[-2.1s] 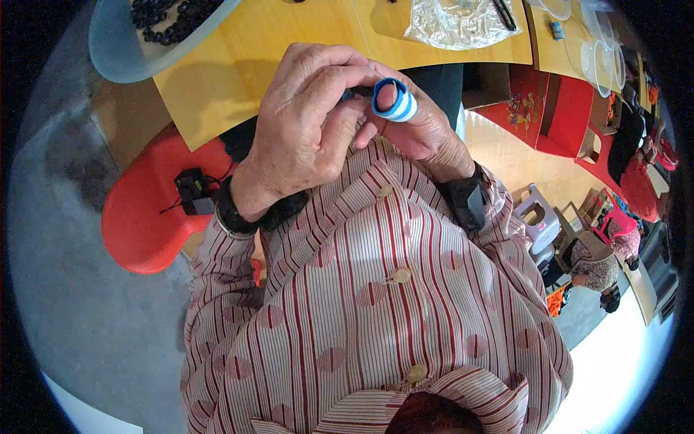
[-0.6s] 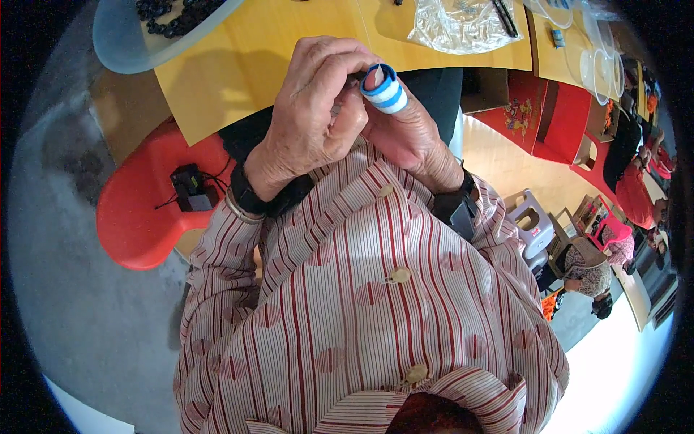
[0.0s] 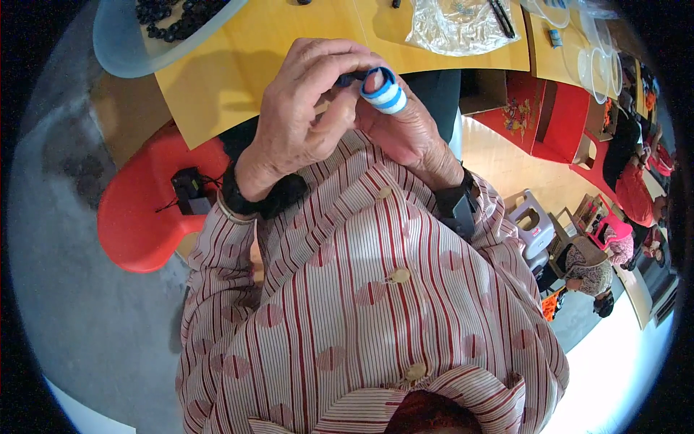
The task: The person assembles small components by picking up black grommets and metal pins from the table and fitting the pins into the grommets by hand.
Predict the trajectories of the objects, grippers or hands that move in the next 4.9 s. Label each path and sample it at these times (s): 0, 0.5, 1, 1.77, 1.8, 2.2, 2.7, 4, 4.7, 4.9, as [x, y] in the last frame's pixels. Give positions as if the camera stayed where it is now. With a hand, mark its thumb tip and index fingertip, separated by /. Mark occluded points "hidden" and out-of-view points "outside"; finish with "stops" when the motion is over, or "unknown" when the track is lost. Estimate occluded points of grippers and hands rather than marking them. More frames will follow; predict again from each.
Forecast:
black grommet assembly: [356, 77] [381, 76] [384, 90] [366, 85] [362, 83] hidden hidden [348, 87] [359, 105] [360, 112]
left hand: [347, 90]/[369, 61] [357, 92]/[378, 47] [364, 99]/[387, 67] [362, 101]/[377, 68] [359, 98]/[373, 66] [342, 111]/[367, 83] [345, 119]/[359, 95] [344, 96]/[356, 76] [333, 107]/[359, 89] [334, 111]/[361, 93]
right hand: [376, 77]/[348, 63] [414, 82]/[348, 65] [407, 91]/[350, 74] [387, 89]/[359, 71] [382, 85]/[358, 70] [364, 108]/[343, 90] [364, 113]/[340, 92] [381, 90]/[345, 82] [344, 126]/[345, 96] [335, 134]/[345, 98]

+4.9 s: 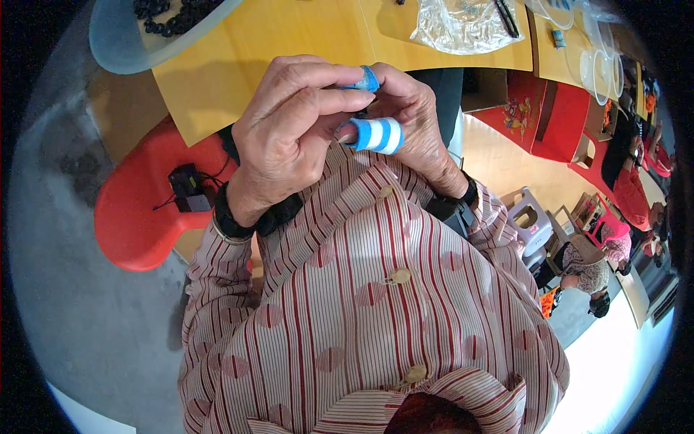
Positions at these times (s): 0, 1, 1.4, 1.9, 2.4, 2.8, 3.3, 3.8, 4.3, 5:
black grommet assembly: [361, 113] [355, 102] [356, 95] [349, 69] [367, 85] [374, 87] [363, 95] [363, 94] [359, 95] [358, 100]
left hand: [334, 112]/[362, 94] [341, 104]/[350, 83] [349, 104]/[363, 78] [350, 89]/[348, 67] [353, 93]/[367, 88] [359, 90]/[369, 95] [346, 77]/[361, 90] [343, 74]/[359, 84] [335, 76]/[354, 87] [358, 110]/[361, 108]
right hand: [335, 136]/[345, 98] [337, 144]/[342, 94] [371, 103]/[340, 90] [396, 77]/[364, 74] [390, 78]/[377, 39] [384, 86]/[376, 49] [387, 85]/[382, 46] [387, 88]/[385, 50] [377, 92]/[381, 59] [377, 108]/[378, 81]

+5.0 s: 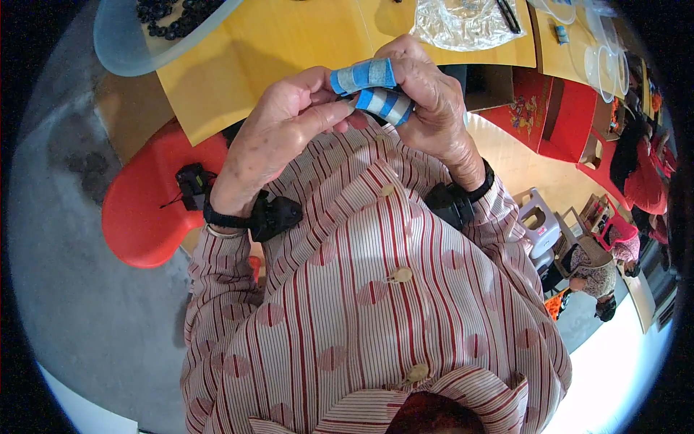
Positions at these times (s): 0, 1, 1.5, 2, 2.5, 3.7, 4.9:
black grommet assembly: [349, 98] [351, 76] [372, 84] [364, 85] [360, 93] [346, 95] [353, 102]
left hand: [349, 108]/[353, 106] [349, 88]/[358, 78] [364, 98]/[374, 73] [360, 97]/[371, 74] [354, 99]/[368, 78] [368, 142]/[352, 63] [368, 146]/[358, 70]
right hand: [370, 105]/[368, 78] [372, 77]/[373, 41] [403, 78]/[351, 89] [403, 76]/[353, 93] [370, 101]/[349, 95] [357, 122]/[350, 83] [347, 136]/[355, 90]

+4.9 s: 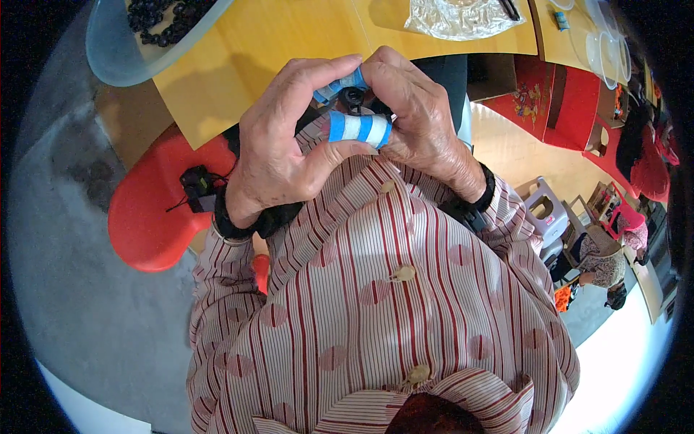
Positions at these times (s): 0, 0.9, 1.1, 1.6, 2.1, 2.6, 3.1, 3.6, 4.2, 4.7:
black grommet: hidden hidden hidden hidden outside outside outside [301, 0] [320, 27] [320, 27]
left hand: [369, 143]/[354, 65] [365, 137]/[346, 63] [362, 127]/[355, 66] [363, 129]/[355, 60] [298, 108]/[299, 72] [295, 72]/[294, 48] outside [306, 5]/outside [327, 32]/[324, 20] [326, 32]/[323, 21]
right hand: [348, 133]/[354, 86] [353, 123]/[347, 84] [352, 118]/[349, 82] [351, 110]/[349, 80] [426, 77]/[426, 52] [513, 87]/[523, 74] [485, 86]/[488, 66] [473, 59]/[475, 33] outside outside

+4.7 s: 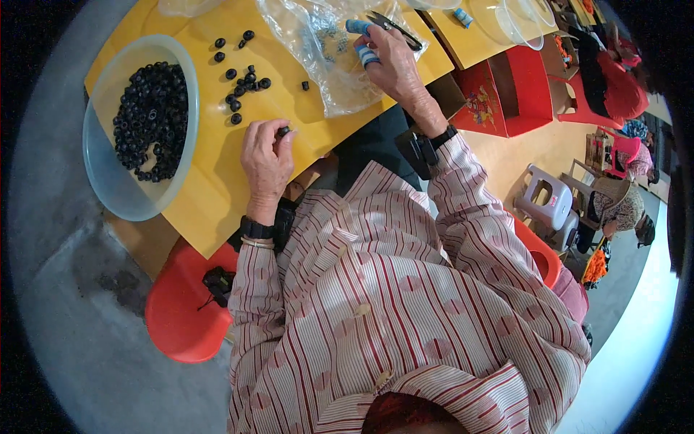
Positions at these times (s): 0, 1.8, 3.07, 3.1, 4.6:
right hand: [372, 56]/[362, 34] [382, 64]/[374, 45] [387, 50]/[385, 32] [385, 46]/[382, 28] [364, 76]/[364, 54]

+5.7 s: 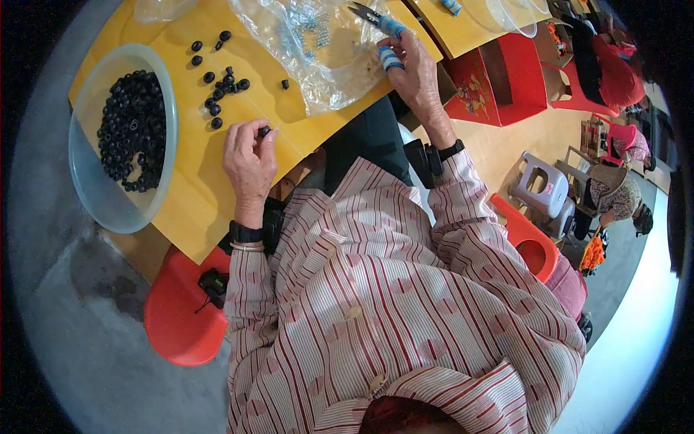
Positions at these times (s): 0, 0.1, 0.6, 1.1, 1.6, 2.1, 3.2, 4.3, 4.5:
black grommet: [264, 131] [262, 132] [264, 131] [264, 129] [269, 139] [269, 157] [279, 162] [274, 165] [274, 165]
left hand: [273, 131]/[265, 124] [272, 131]/[264, 124] [273, 130]/[266, 124] [273, 130]/[264, 123] [279, 144]/[267, 132] [279, 165]/[271, 143] [282, 170]/[273, 151] [283, 170]/[273, 160] [278, 168]/[268, 156]
right hand: [385, 57]/[389, 43] [384, 58]/[386, 44] [377, 62]/[370, 37] [364, 53]/[350, 33] [360, 51]/[356, 30] [345, 69]/[336, 47] [283, 155]/[264, 131] [305, 168]/[282, 156] [293, 163]/[271, 151]

